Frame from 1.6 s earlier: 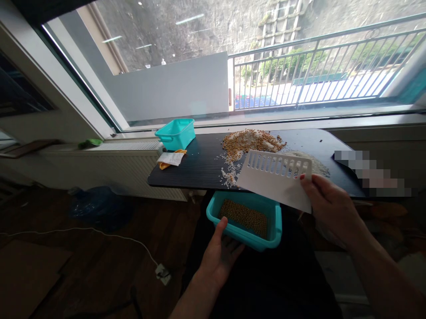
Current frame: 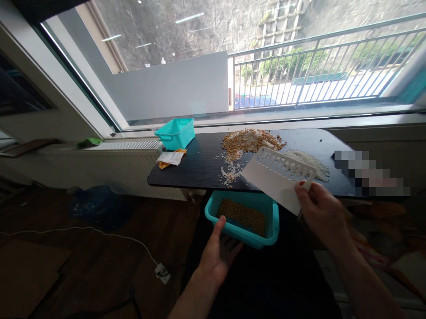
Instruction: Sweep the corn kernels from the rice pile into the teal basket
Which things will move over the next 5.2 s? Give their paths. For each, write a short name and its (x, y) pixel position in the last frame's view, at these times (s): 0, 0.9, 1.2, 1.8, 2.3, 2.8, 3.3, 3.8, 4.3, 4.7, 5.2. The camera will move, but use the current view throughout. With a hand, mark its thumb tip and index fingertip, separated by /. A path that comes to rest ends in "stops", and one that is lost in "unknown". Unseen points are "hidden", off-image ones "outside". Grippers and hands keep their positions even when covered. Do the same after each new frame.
white slotted plastic scraper: (280, 177) (269, 177) (270, 182) (266, 177) (263, 178) (260, 178) (259, 173) (242, 173) (261, 165) (259, 168) (264, 170)
teal basket with kernels: (242, 218) (240, 217) (239, 216) (238, 216) (238, 216) (238, 216) (237, 215) (217, 211) (232, 216) stops
left hand: (223, 215)/(232, 218) (220, 213)/(229, 216) (220, 213)/(229, 216) (219, 213)/(228, 216) (219, 214)/(228, 216) (219, 214)/(228, 216) (217, 214)/(227, 216) (201, 213)/(207, 213) (214, 214)/(221, 216) stops
right hand: (293, 186)/(294, 185) (288, 182)/(286, 183) (289, 187)/(289, 187) (285, 181)/(284, 182) (280, 181)/(280, 181) (278, 181)/(277, 182) (278, 175)/(277, 178) (261, 175)/(260, 176) (276, 167)/(274, 167) (276, 168)/(275, 170) (280, 169)/(277, 169)

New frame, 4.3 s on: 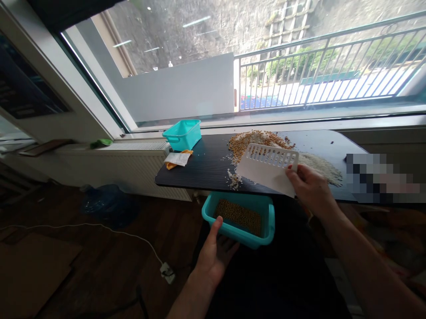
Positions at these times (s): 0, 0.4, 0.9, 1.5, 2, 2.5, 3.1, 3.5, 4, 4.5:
white slotted plastic scraper: (268, 167) (267, 171) (271, 173) (266, 175) (265, 177) (255, 170) (264, 168) (260, 169) (258, 171) (268, 177)
right hand: (284, 170)/(282, 170) (284, 171)/(283, 173) (288, 173)/(285, 172) (284, 175)/(281, 174) (282, 176)/(280, 177) (273, 171)/(271, 171) (282, 170)/(280, 169) (278, 171)/(275, 170) (277, 170)/(274, 170) (285, 179)/(283, 179)

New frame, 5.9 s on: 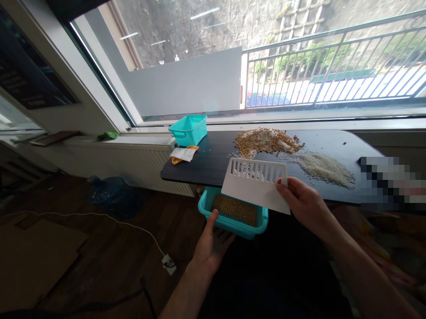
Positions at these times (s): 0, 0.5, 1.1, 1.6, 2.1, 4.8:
white slotted plastic scraper: (256, 184) (255, 178) (275, 169) (323, 164) (331, 163) (241, 147)
teal basket with kernels: (234, 213) (233, 215) (250, 217) (259, 220) (274, 225) hidden
left hand: (216, 210)/(223, 211) (215, 213)/(223, 216) (232, 211)/(239, 213) (240, 212)/(247, 217) (254, 215)/(259, 220) unknown
right hand: (276, 185)/(276, 187) (263, 185)/(272, 188) (283, 180)/(295, 184) (332, 175)/(345, 179) (343, 173)/(354, 174) (259, 145)/(254, 146)

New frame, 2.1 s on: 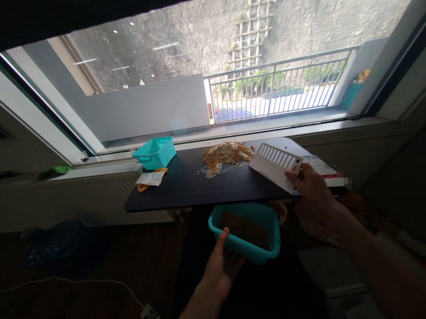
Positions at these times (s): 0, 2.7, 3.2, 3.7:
white slotted plastic scraper: (276, 166) (207, 163) (211, 165) (202, 164)
teal basket with kernels: (244, 231) hidden hidden (207, 230)
right hand: (284, 173)/(291, 172) (222, 158)/(219, 159) (224, 160)/(222, 162) (213, 160)/(211, 163)

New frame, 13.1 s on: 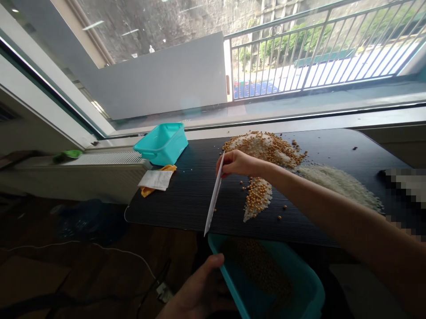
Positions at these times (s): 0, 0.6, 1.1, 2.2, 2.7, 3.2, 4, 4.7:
white slotted plastic scraper: (215, 193) (232, 195) (240, 200) (371, 228) (312, 205) (307, 210) (304, 214) (301, 217)
teal basket with kernels: (264, 275) (298, 280) (289, 280) (277, 275) (274, 281) stops
left hand: (223, 253)/(239, 264) (250, 252)/(265, 260) (241, 251)/(257, 258) (240, 254)/(253, 259) (240, 267)/(255, 267) stops
right hand: (220, 173)/(217, 173) (238, 173)/(234, 173) (243, 176)/(241, 175) (422, 246)/outside (350, 218)/(351, 223) (351, 224)/(351, 227) unknown

